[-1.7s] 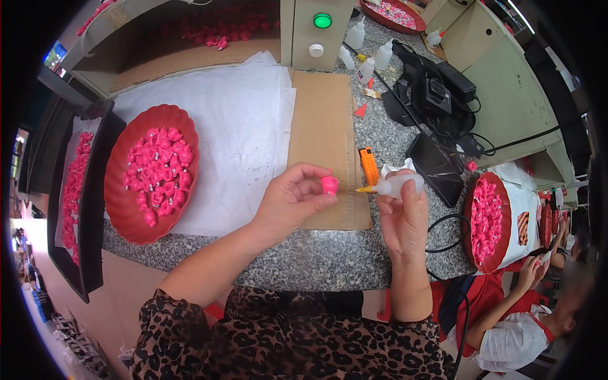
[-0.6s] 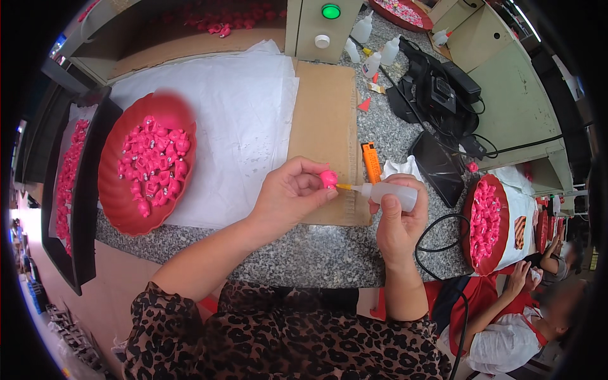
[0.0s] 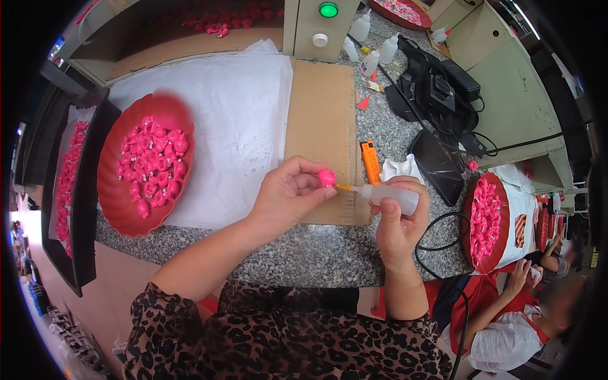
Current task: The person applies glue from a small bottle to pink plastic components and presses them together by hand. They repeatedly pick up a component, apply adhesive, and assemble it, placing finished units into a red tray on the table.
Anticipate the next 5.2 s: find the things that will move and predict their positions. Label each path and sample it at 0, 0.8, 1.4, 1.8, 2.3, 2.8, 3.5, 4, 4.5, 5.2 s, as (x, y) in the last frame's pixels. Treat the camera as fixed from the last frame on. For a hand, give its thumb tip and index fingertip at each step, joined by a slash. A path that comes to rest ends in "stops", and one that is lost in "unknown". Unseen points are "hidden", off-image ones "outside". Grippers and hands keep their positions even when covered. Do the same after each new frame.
small glue bottle with yellow nozzle: (389, 197) (398, 178) (391, 192) (389, 193) (387, 200) (386, 201) (383, 203) (393, 193) (387, 195) (379, 210)
left hand: (330, 192)/(326, 173) (326, 184)/(321, 165) (330, 194)/(327, 174) (330, 194)/(327, 173) (328, 191)/(325, 171) (326, 192)/(326, 173) (327, 192)/(325, 173) (326, 191)/(324, 173) (325, 190)/(325, 172) (320, 183)/(323, 170)
right hand: (384, 200)/(393, 187) (408, 167)/(398, 169) (393, 190)/(394, 181) (386, 194)/(393, 183) (378, 201)/(392, 188) (374, 204)/(390, 191) (370, 204)/(388, 191) (391, 190)/(394, 181) (384, 193)/(389, 184) (357, 212)/(386, 197)

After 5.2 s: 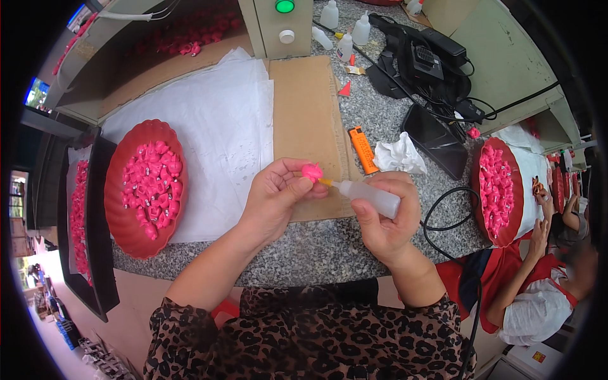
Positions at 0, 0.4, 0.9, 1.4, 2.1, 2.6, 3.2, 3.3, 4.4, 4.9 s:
pink plastic component: (312, 172) (312, 171) (312, 172) (312, 174) (313, 175) (320, 182) (327, 186) (327, 187) (330, 191) (331, 186)
small glue bottle with yellow nozzle: (371, 198) (372, 198) (373, 195) (397, 162) (397, 165) (376, 194) (364, 190) (363, 190) (389, 178) (359, 187)
crumpled white tissue: (399, 156) (399, 156) (399, 156) (399, 156) (392, 152) (338, 221) (334, 217) (333, 218) (356, 193) (349, 184)
left hand: (309, 179)/(312, 165) (307, 177)/(311, 164) (307, 178)/(312, 166) (310, 181)/(311, 168) (312, 182)/(313, 167) (318, 191)/(320, 174) (325, 200)/(327, 180) (325, 201)/(327, 181) (318, 180)/(331, 182) (335, 210)/(338, 185)
right hand: (349, 203)/(377, 182) (351, 203)/(378, 184) (351, 200)/(379, 181) (382, 170)/(398, 156) (383, 171)/(393, 158) (346, 204)/(343, 197) (333, 195)/(338, 192) (333, 195)/(339, 192) (362, 178)/(363, 164) (328, 198)/(331, 178)

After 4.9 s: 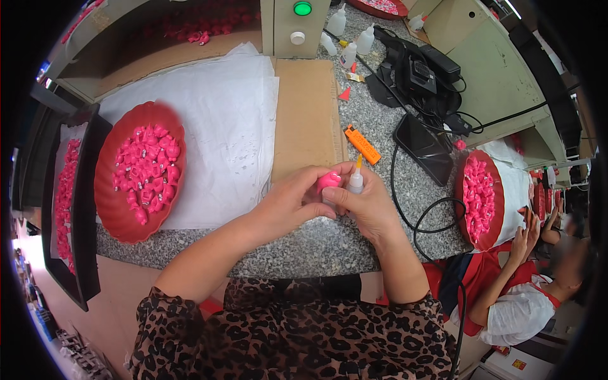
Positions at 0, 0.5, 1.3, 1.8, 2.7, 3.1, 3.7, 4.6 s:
left hand: (330, 205)/(335, 181) (318, 195)/(329, 159) (319, 199)/(331, 170) (317, 199)/(332, 170) (320, 198)/(328, 168) (324, 197)/(326, 178) stops
right hand: (326, 192)/(329, 174) (345, 177)/(335, 179) (341, 190)/(339, 190) (340, 190)/(340, 191) (340, 187)/(339, 190) (343, 186)/(342, 190) (346, 179)/(344, 186) (343, 181)/(343, 188)

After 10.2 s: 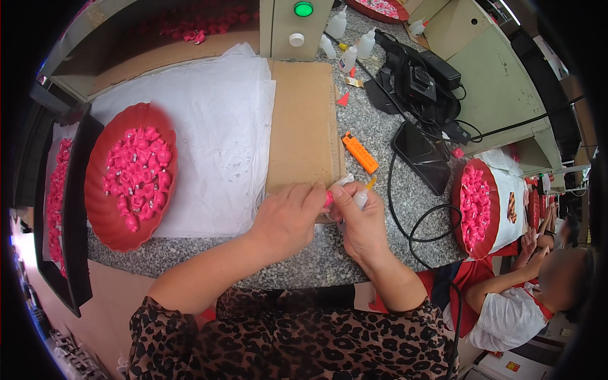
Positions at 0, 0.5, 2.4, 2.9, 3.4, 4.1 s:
pink plastic component: (329, 199) (328, 200) (329, 199) (328, 199) (329, 198) (311, 191)
small glue bottle with yellow nozzle: (359, 199) (359, 201) (359, 199) (359, 199) (359, 199) (346, 203)
left hand: (313, 211)/(320, 187) (314, 211)/(320, 188) (312, 210)/(321, 187) (315, 208)/(321, 188) (312, 209)/(321, 186) (321, 198)/(309, 190)

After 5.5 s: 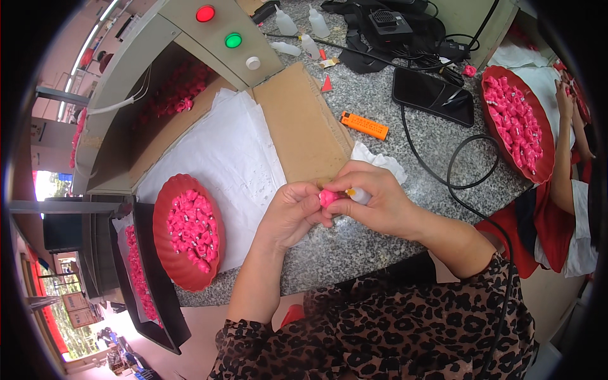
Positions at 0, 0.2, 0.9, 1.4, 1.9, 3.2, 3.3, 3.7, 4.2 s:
pink plastic component: (329, 198) (327, 192) (327, 185) (333, 183) (329, 180) stops
small glue bottle with yellow nozzle: (361, 197) (359, 187) (365, 170) (370, 173) (365, 170) stops
left hand: (313, 195)/(322, 199) (321, 202)/(326, 194) (334, 197)/(328, 173) (331, 195)/(330, 169) (320, 191)/(325, 160) stops
right hand: (333, 207)/(328, 192) (331, 203)/(332, 186) (340, 179)/(338, 181) (346, 182)/(342, 184) (342, 179)/(337, 179) (335, 178)/(336, 178) stops

